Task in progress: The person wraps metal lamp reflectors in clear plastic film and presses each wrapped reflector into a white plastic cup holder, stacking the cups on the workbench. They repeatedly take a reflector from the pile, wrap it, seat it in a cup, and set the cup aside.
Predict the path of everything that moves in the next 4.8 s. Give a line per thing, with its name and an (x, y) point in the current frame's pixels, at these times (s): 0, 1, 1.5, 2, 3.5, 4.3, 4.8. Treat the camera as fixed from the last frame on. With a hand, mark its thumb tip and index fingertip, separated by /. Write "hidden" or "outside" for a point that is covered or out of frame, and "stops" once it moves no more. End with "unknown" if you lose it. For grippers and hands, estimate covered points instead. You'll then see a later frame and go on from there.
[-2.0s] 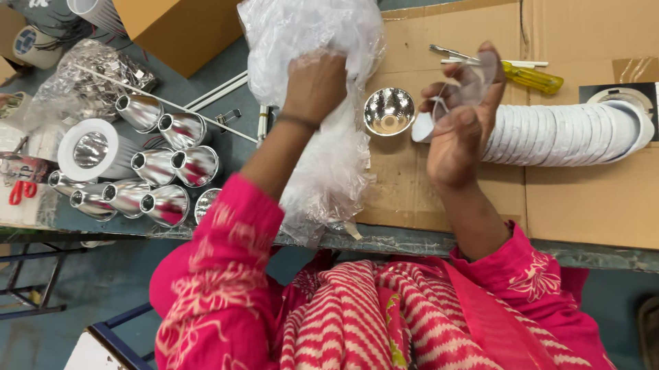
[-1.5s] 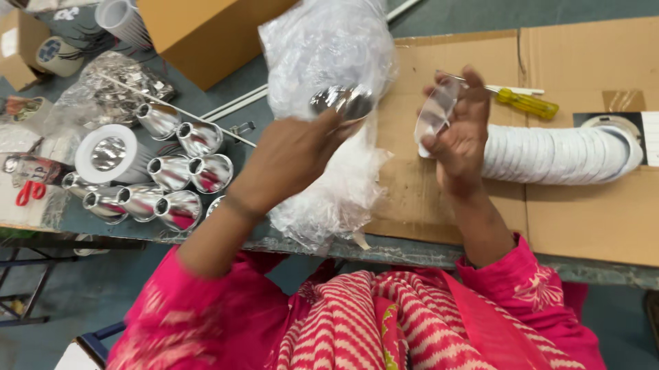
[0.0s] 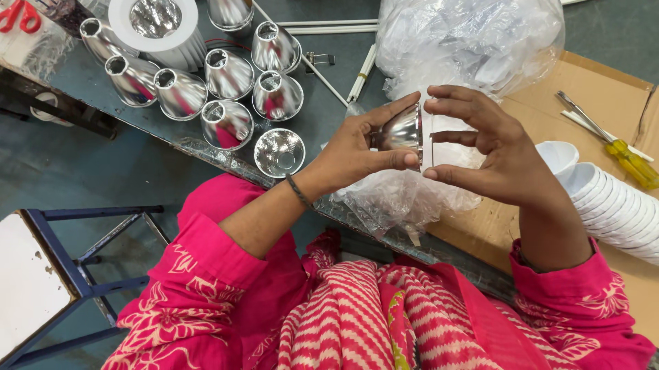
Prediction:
shiny metal reflector cone: (404, 132) (404, 134) (404, 130) (408, 136) (404, 142) (407, 160) (405, 167)
clear round lens disc: (427, 139) (431, 133) (434, 130) (429, 139) (419, 153) (410, 174) (405, 176)
left hand: (415, 162)/(419, 94) (406, 139)/(411, 104) (411, 149)/(412, 97) (407, 140)/(415, 104) (407, 156)/(415, 106) (409, 184)/(414, 128) (411, 183)/(423, 134)
right hand: (429, 176)/(427, 107) (437, 166)/(436, 96) (441, 165)/(440, 96) (431, 179)/(426, 109) (417, 181)/(415, 121) (417, 172)/(408, 149) (407, 172)/(408, 156)

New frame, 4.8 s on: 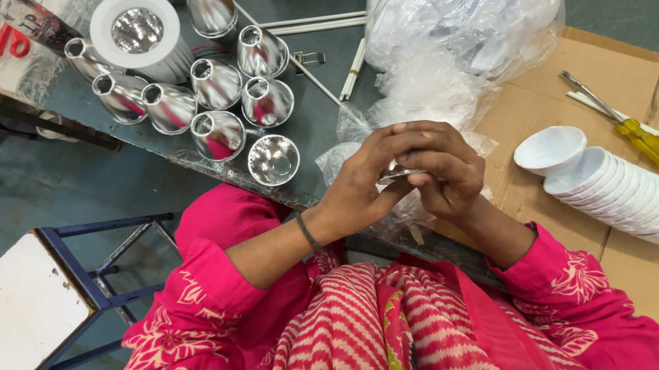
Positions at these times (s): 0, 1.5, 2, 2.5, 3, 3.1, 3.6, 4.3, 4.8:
shiny metal reflector cone: (402, 171) (437, 157) (453, 148) (427, 122) (360, 85) (307, 127) (267, 154) (268, 164) (268, 164)
clear round lens disc: (404, 177) (453, 164) (473, 156) (439, 121) hidden hidden hidden hidden hidden
left hand: (412, 182)/(419, 132) (441, 173)/(446, 154) (455, 163)/(460, 152) (438, 113)/(434, 90) (530, 276)/(549, 269) (524, 297)/(541, 284) (519, 282)/(545, 278) (468, 268)/(478, 260) (437, 204)/(454, 153)
right hand: (405, 173)/(406, 156) (455, 173)/(451, 139) (478, 171)/(465, 128) (480, 139)/(471, 88) (387, 115)/(389, 74) (352, 136)/(334, 110) (301, 159)/(274, 150) (417, 150)/(400, 121) (579, 147)/(588, 140)

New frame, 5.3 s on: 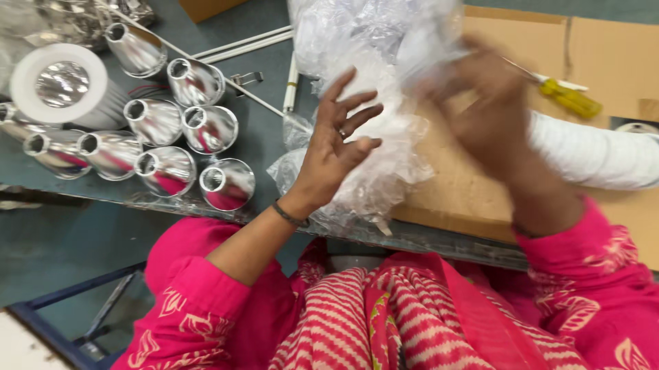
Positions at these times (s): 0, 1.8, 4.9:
shiny metal reflector cone: hidden (462, 100) (390, 137)
right hand: (417, 98)/(420, 89) (471, 84)/(469, 97) (399, 123)/(392, 106)

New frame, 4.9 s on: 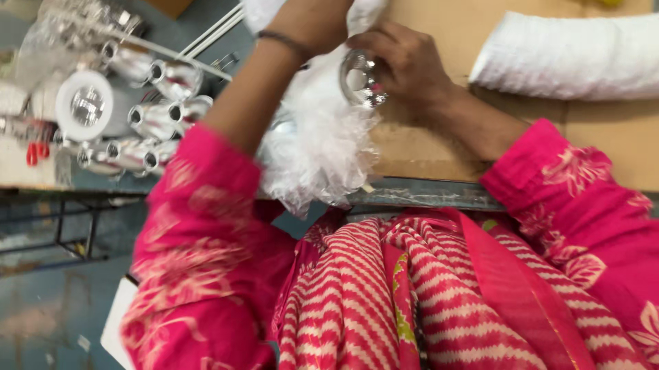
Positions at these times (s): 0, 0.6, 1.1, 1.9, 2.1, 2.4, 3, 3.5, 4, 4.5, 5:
shiny metal reflector cone: (362, 79) (395, 65) (375, 63) stops
crumpled clear plastic film: (319, 159) (319, 159) (304, 152) (317, 159) (292, 145) (290, 142) (304, 147) (311, 142) (301, 150) (312, 141) (321, 152)
left hand: (341, 27)/(361, 14) (337, 179)/(330, 136) (358, 194)/(350, 178) (318, 123)/(307, 114) (290, 117)/(282, 108) (304, 142)/(285, 104) (273, 128)/(275, 122) (250, 109)/(256, 112) (298, 137)/(280, 90) (278, 113)/(300, 120) (309, 145)/(302, 148)
right hand: (371, 62)/(356, 45) (416, 38)/(387, 40) (343, 157)/(329, 156) (354, 184)/(345, 177) (343, 192)/(346, 177) (332, 171)/(344, 159) (345, 142)/(345, 88) (337, 140)/(332, 88) (341, 131)/(339, 101) (347, 117)/(338, 96) (335, 134)/(334, 110)

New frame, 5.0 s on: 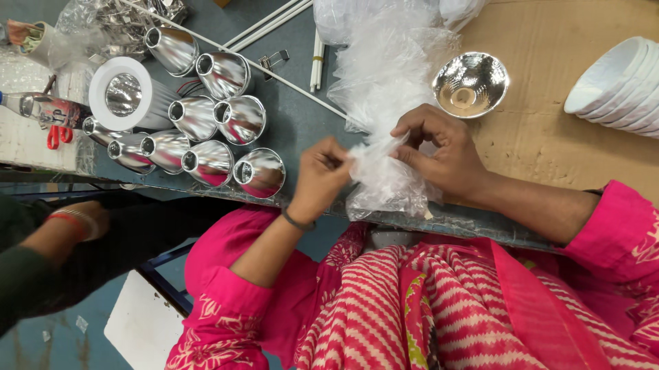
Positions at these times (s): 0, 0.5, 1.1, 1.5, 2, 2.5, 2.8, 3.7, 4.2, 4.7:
crumpled clear plastic film: (385, 177) (385, 169) (397, 170) (404, 148) (413, 132) (420, 146) (402, 168) (408, 184) (429, 175) (425, 173)
clear round lens disc: hidden hidden hidden hidden hidden (404, 116) (394, 123) (391, 130) (410, 126) (396, 126)
left hand: (358, 161)/(349, 163) (360, 161)/(362, 154) (367, 159)/(368, 152) (372, 118)/(377, 100) (392, 130)/(397, 90) (393, 117)/(385, 110) (380, 126)/(376, 120) (372, 131)/(374, 129) (382, 128)/(388, 121) (396, 122)/(396, 108)
right hand: (394, 154)/(398, 128) (392, 158)/(380, 127) (421, 146)/(397, 143) (432, 131)/(426, 135) (439, 112)/(439, 107) (429, 115)/(436, 113) (408, 137)/(416, 131) (413, 141)/(421, 131) (435, 117)/(441, 113) (435, 126)/(415, 106)

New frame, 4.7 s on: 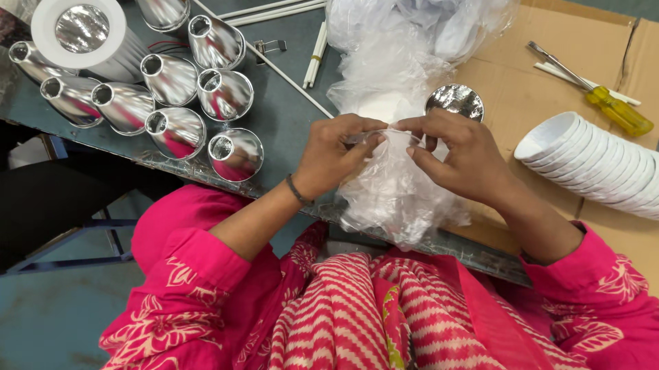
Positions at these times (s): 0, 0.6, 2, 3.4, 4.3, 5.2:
crumpled clear plastic film: (396, 190) (417, 181) (432, 205) (407, 207) (426, 166) (381, 204)
clear round lens disc: (379, 141) (400, 140) (415, 156) (393, 164) (429, 108) (390, 141)
left hand: (380, 137)/(383, 125) (361, 148)/(362, 139) (369, 170)/(376, 164) (386, 156)/(401, 152) (379, 151)/(378, 150) (380, 164)/(383, 149)
right hand: (414, 149)/(400, 127) (430, 125)/(433, 120) (440, 144)/(445, 143) (415, 152)/(416, 128) (457, 94)/(458, 88) (413, 134)/(412, 116)

